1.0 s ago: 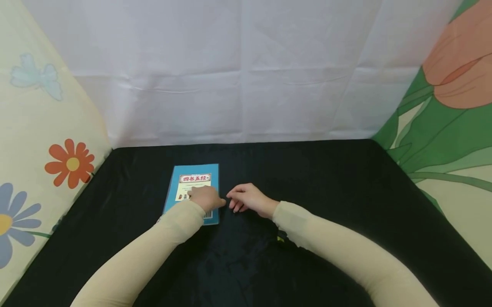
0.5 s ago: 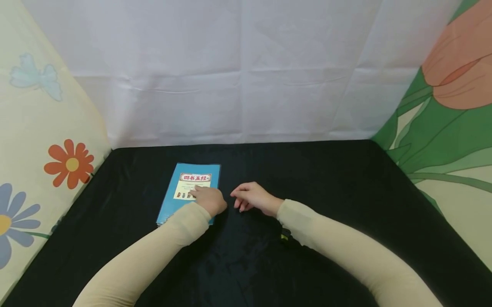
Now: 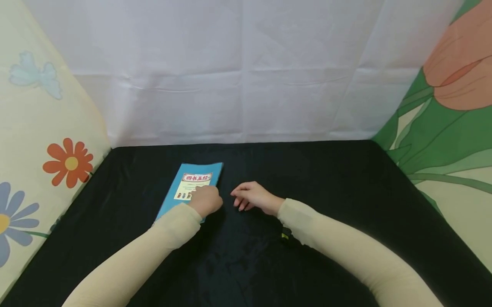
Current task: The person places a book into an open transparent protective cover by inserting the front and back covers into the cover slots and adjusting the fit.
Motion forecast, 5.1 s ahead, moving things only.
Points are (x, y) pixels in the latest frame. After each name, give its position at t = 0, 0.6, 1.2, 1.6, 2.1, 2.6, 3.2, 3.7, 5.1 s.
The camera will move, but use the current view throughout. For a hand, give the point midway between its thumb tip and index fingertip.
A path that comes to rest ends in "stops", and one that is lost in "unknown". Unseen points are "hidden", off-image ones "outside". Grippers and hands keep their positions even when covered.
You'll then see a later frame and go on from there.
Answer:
blue illustrated book: (191, 192) (205, 181) (218, 177) (225, 177) (227, 174) (230, 168) (234, 170) (241, 178) (244, 188)
left hand: (226, 198) (226, 187) (228, 182) (236, 176) (228, 164) (224, 162) (222, 166) (226, 179) (231, 193)
right hand: (243, 195) (241, 192) (235, 191) (237, 191) (245, 185) (254, 176) (262, 177) (272, 178) (277, 185)

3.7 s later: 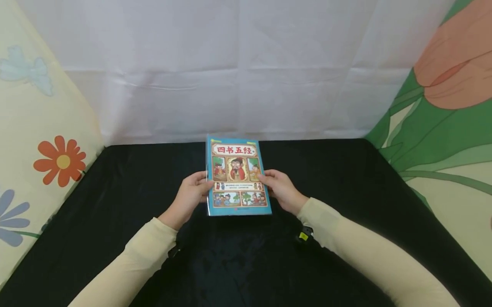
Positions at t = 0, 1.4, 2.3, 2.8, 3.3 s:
blue illustrated book: (238, 176) (240, 186) stops
left hand: (223, 177) (227, 191) (225, 188) (230, 190) (230, 187)
right hand: (269, 176) (272, 182) stops

